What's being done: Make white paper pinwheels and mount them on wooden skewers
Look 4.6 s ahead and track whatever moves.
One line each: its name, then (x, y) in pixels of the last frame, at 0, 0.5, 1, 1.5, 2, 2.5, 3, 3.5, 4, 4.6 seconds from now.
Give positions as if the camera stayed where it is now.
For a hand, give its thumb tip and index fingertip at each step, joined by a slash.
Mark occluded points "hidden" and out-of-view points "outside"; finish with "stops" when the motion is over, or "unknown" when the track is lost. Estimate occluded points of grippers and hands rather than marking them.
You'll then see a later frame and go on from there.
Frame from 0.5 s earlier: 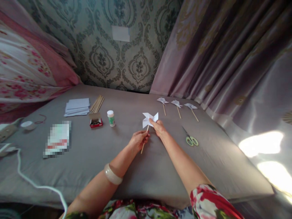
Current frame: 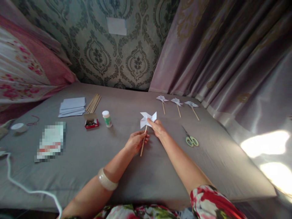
white paper pinwheel on wooden skewer: (147, 122) (148, 122) (148, 126) (147, 126) (146, 127) (146, 128) (147, 129) stops
left hand: (147, 134)/(148, 133) (147, 134)/(148, 135) (143, 133)/(140, 133) (143, 124)/(143, 122) (142, 125)/(143, 123) (143, 124)/(143, 124) (146, 130)/(144, 124) (147, 135)/(145, 125) stops

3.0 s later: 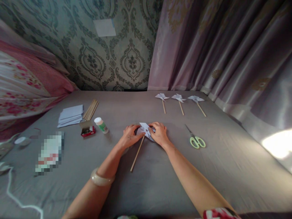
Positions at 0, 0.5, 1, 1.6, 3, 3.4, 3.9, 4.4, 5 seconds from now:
left hand: (144, 133)/(141, 127) (146, 139)/(143, 128) (146, 138)/(144, 129) (147, 138)/(143, 127) (147, 135)/(144, 129) (147, 135)/(144, 129) (146, 135)/(144, 130) (147, 136)/(143, 128) (140, 131)/(140, 130)
right hand: (149, 128)/(148, 127) (149, 129)/(148, 127) (149, 129)/(147, 129) (155, 130)/(152, 128) (152, 132)/(152, 132) (152, 132)/(151, 131) (152, 132)/(148, 127) (153, 132)/(149, 127) (134, 145)/(139, 149)

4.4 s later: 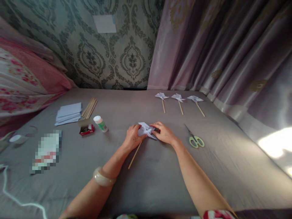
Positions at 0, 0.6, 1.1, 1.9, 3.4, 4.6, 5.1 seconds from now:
white paper pinwheel on wooden skewer: (146, 131) (145, 131) (143, 128) (139, 122) (159, 104) (147, 100) (151, 101)
left hand: (146, 135)/(143, 127) (139, 130)/(139, 129) (137, 130)/(139, 128) (134, 125)/(135, 126) (151, 133)/(153, 131) (143, 126)/(144, 124) (143, 126)/(144, 125)
right hand: (152, 131)/(149, 126) (133, 144)/(139, 148) (141, 141)/(142, 143) (138, 138)/(139, 141) (151, 120)/(150, 122) (163, 105)/(158, 95) (168, 110)/(161, 104)

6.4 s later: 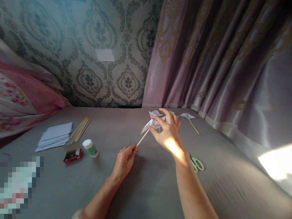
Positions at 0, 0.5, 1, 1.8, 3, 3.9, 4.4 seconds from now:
white paper pinwheel on wooden skewer: (152, 125) (152, 127) (146, 120) (145, 119) (144, 120) (121, 116) (123, 120)
left hand: (136, 150)/(139, 147) (137, 150)/(139, 148) (138, 149)/(140, 149) (139, 149)/(140, 147) (137, 148)/(138, 146) (128, 142)/(130, 141) (131, 144)/(132, 144)
right hand: (151, 127)/(151, 118) (152, 126)/(150, 121) (162, 118)/(160, 114) (153, 121)/(152, 121) (156, 131)/(151, 128) (129, 149)/(129, 149) (130, 150)/(129, 151)

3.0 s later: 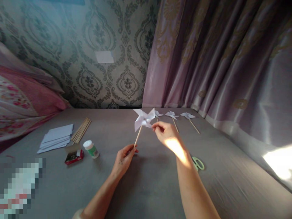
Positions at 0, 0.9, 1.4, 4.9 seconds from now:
white paper pinwheel on wooden skewer: (144, 120) (112, 120) (114, 124) (141, 116)
left hand: (137, 148)/(138, 146) (128, 142)/(130, 142) (131, 144)/(132, 144) (130, 142)/(132, 144)
right hand: (156, 131)/(151, 128) (129, 150)/(130, 149) (130, 150)/(130, 151) (144, 129)/(146, 129)

